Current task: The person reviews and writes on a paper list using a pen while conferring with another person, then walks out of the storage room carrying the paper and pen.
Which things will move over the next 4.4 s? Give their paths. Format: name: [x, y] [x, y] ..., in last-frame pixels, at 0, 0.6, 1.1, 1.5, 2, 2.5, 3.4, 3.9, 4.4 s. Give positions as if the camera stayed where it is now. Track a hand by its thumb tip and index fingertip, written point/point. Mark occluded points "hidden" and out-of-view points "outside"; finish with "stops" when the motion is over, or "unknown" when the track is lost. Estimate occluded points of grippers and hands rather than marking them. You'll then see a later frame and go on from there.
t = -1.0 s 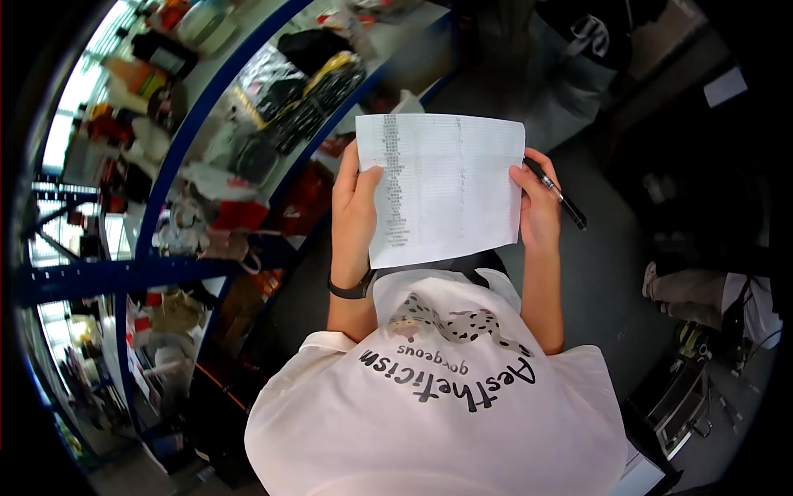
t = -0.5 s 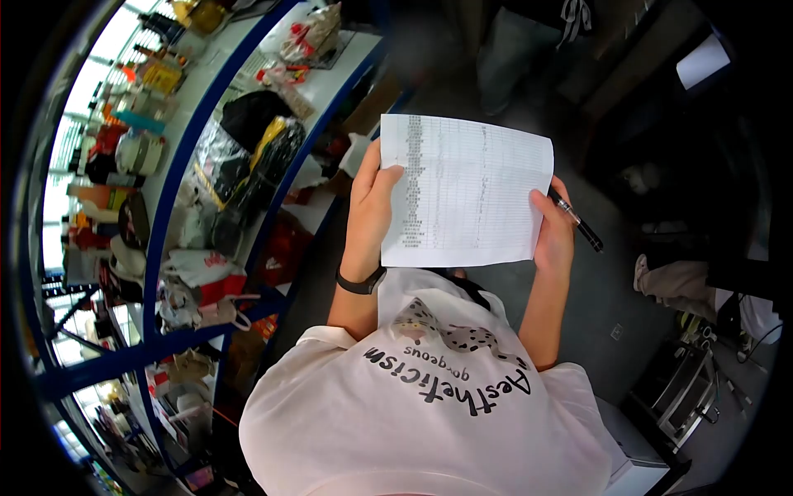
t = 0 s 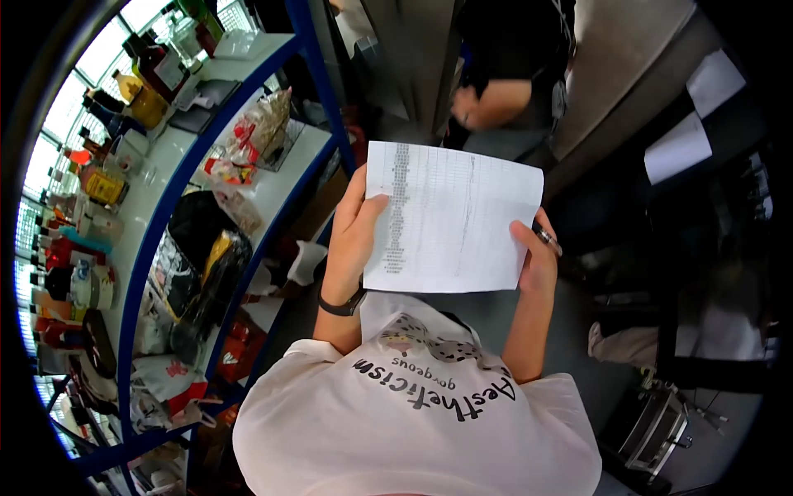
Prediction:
white printed paper list: [450, 221] [382, 178] [410, 206] [439, 279] [350, 343] [240, 404] [241, 405] [238, 404] [258, 384]
black pen: [548, 239] [499, 159] [501, 162] [514, 194] [450, 262] [304, 365] [307, 381] [299, 380] [324, 355]
left hand: [380, 201]/[386, 166] [307, 192]/[298, 161] [348, 239]/[322, 208] [393, 333]/[356, 313] [304, 392]/[272, 367] [209, 430]/[190, 409] [209, 425]/[194, 405] [208, 424]/[194, 404] [221, 399]/[212, 382]
right hand: [513, 224]/[515, 208] [451, 168]/[436, 152] [466, 174]/[446, 163] [475, 228]/[454, 220] [400, 285]/[377, 262] [272, 369]/[263, 349] [274, 378]/[267, 357] [269, 377]/[261, 358] [291, 357]/[289, 337]

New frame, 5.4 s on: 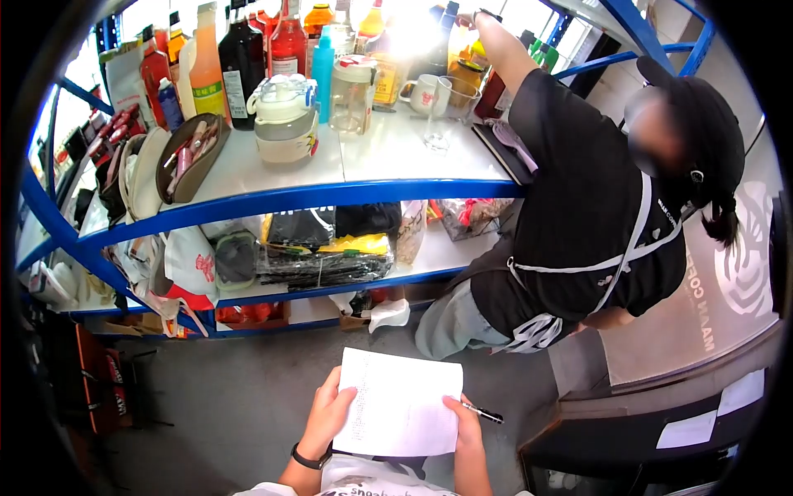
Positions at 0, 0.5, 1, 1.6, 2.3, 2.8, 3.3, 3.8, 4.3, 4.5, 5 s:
white printed paper list: [399, 403] [406, 425] [542, 419] [643, 406] [657, 288] [670, 280] [682, 270] [696, 260] [696, 254] [692, 250] [701, 258]
black pen: [482, 412] [491, 438] [575, 444] [648, 437] [692, 306] [720, 333] [722, 322] [719, 274] [702, 271] [698, 263] [706, 268]
beige door curtain with coffee logo: [700, 285] [700, 285] [700, 285] [700, 285] [700, 285] [702, 314] [712, 342] hidden hidden hidden hidden
left hand: [354, 391]/[358, 374] [364, 413]/[368, 390] [536, 406]/[542, 381] [647, 391]/[648, 372] [655, 279]/[655, 269] [668, 271]/[667, 265] [680, 262]/[678, 258] [693, 254]/[692, 253] [697, 246]/[696, 245] [691, 244]/[690, 243] [703, 253]/[702, 253]
right hand: [444, 401]/[441, 389] [457, 424]/[453, 407] [565, 427]/[562, 414] [648, 420]/[646, 413] [686, 295]/[685, 285] [718, 323]/[722, 327] [724, 319]/[728, 324] [722, 274]/[723, 277] [702, 267]/[698, 265] [696, 258]/[694, 259] [705, 264]/[703, 265]

